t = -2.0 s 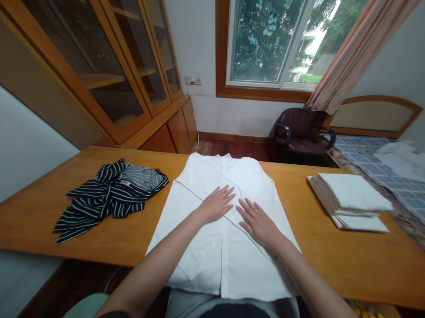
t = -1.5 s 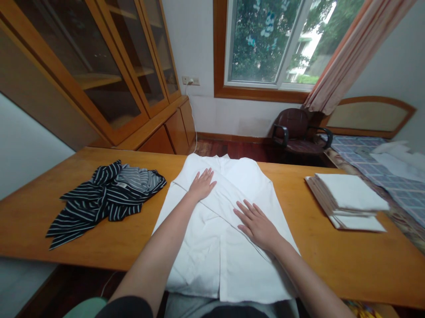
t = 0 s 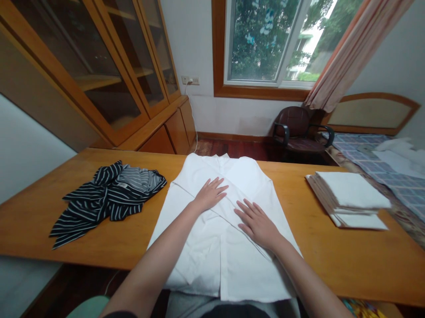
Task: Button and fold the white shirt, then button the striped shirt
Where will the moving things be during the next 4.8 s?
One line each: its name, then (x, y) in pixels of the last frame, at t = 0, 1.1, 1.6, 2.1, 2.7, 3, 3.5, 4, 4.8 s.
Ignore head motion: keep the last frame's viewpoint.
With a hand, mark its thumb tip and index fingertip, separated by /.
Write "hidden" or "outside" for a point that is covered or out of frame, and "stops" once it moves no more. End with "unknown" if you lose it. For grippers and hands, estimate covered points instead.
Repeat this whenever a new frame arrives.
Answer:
left hand: (225, 193)/(228, 186) (221, 193)/(224, 191) (209, 185)/(211, 178) (208, 186)/(212, 181) (204, 183)/(204, 184) (202, 179)/(201, 182) (208, 187)/(199, 194) (213, 184)/(209, 168) (214, 186)/(212, 176)

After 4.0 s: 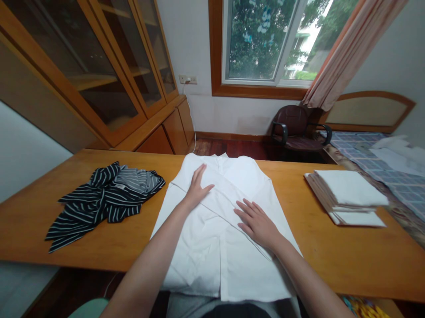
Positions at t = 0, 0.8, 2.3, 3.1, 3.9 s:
left hand: (212, 184)/(207, 168) (213, 186)/(211, 176) (216, 224)/(219, 207) (216, 238)/(218, 219) (201, 237)/(204, 219)
right hand: (241, 224)/(234, 212) (245, 227)/(237, 213) (253, 234)/(244, 220) (233, 234)/(227, 216) (246, 243)/(238, 224)

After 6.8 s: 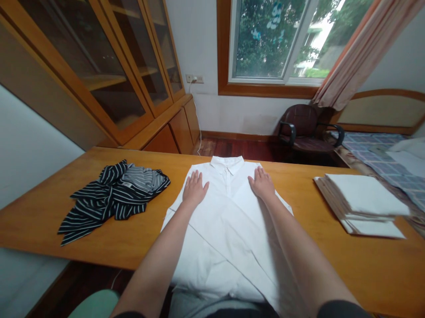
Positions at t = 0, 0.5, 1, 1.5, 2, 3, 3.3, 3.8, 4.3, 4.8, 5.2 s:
left hand: (208, 182)/(201, 173) (209, 181)/(203, 172) (206, 177)/(199, 168) (197, 178)/(196, 170) (218, 175)/(213, 166) (213, 173)/(209, 164) (213, 173)/(208, 164) (213, 173)/(209, 165) (213, 173)/(209, 165) (212, 173)/(209, 165) (210, 178)/(211, 170)
right hand: (250, 177)/(257, 170) (250, 177)/(255, 169) (249, 178)/(255, 169) (253, 178)/(258, 170) (253, 179)/(258, 170) (248, 178)/(250, 170) (246, 188)/(243, 185) (243, 207)/(242, 202) (246, 204)/(244, 201) (244, 204)/(244, 198) (246, 201)/(243, 197)

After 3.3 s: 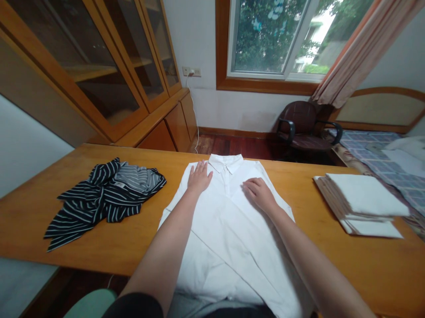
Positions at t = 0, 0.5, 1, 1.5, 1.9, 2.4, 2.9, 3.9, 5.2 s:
left hand: (211, 172)/(206, 163) (211, 172)/(207, 163) (211, 172)/(207, 163) (210, 172)/(207, 164) (208, 177)/(209, 169) (220, 204)/(223, 190) (215, 208)/(217, 196) (200, 189)/(200, 192) (194, 188)/(190, 179)
right hand: (246, 188)/(243, 184) (243, 208)/(242, 203) (246, 205)/(243, 201) (243, 205)/(243, 199) (246, 202)/(243, 197) (244, 217)/(242, 205) (242, 230)/(241, 215) stops

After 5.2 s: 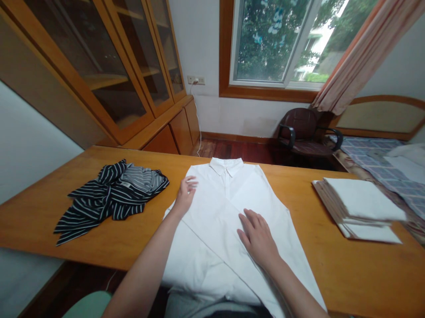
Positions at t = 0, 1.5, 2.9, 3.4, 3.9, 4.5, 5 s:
white collared shirt: (228, 231) (232, 225) (239, 221) stops
left hand: (195, 189)/(192, 180) (204, 190)/(204, 180) (209, 211)/(206, 198) (216, 230)/(213, 212) (210, 200)/(211, 189) (212, 201)/(212, 189) unknown
right hand: (242, 230)/(240, 217) (240, 197)/(236, 188) (246, 202)/(244, 191) (259, 202)/(258, 190) (262, 204)/(262, 192) (277, 199)/(281, 189) (222, 206)/(222, 191)

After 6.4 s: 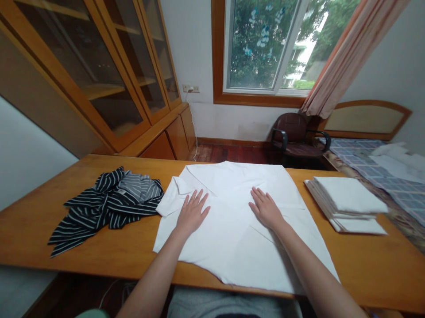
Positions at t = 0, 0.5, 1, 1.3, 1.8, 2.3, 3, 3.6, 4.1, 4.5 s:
white collared shirt: (237, 221) (238, 221) (237, 221) (238, 221) (247, 223) (253, 222) stops
left hand: (208, 207)/(208, 195) (192, 202)/(193, 194) (167, 205)/(158, 198) (167, 202)/(162, 193) (193, 203)/(199, 192) (213, 219)/(219, 214) (189, 249)/(201, 248) (193, 255)/(207, 251) (196, 259)/(207, 256) (203, 240)/(211, 228)
right hand: (252, 203)/(251, 192) (263, 201)/(262, 191) (264, 200)/(261, 193) (265, 200)/(261, 193) (239, 202)/(235, 200) (213, 199)/(219, 188) (216, 204)/(218, 187) (216, 182)/(217, 175) (219, 182)/(220, 176) (220, 182)/(219, 177)

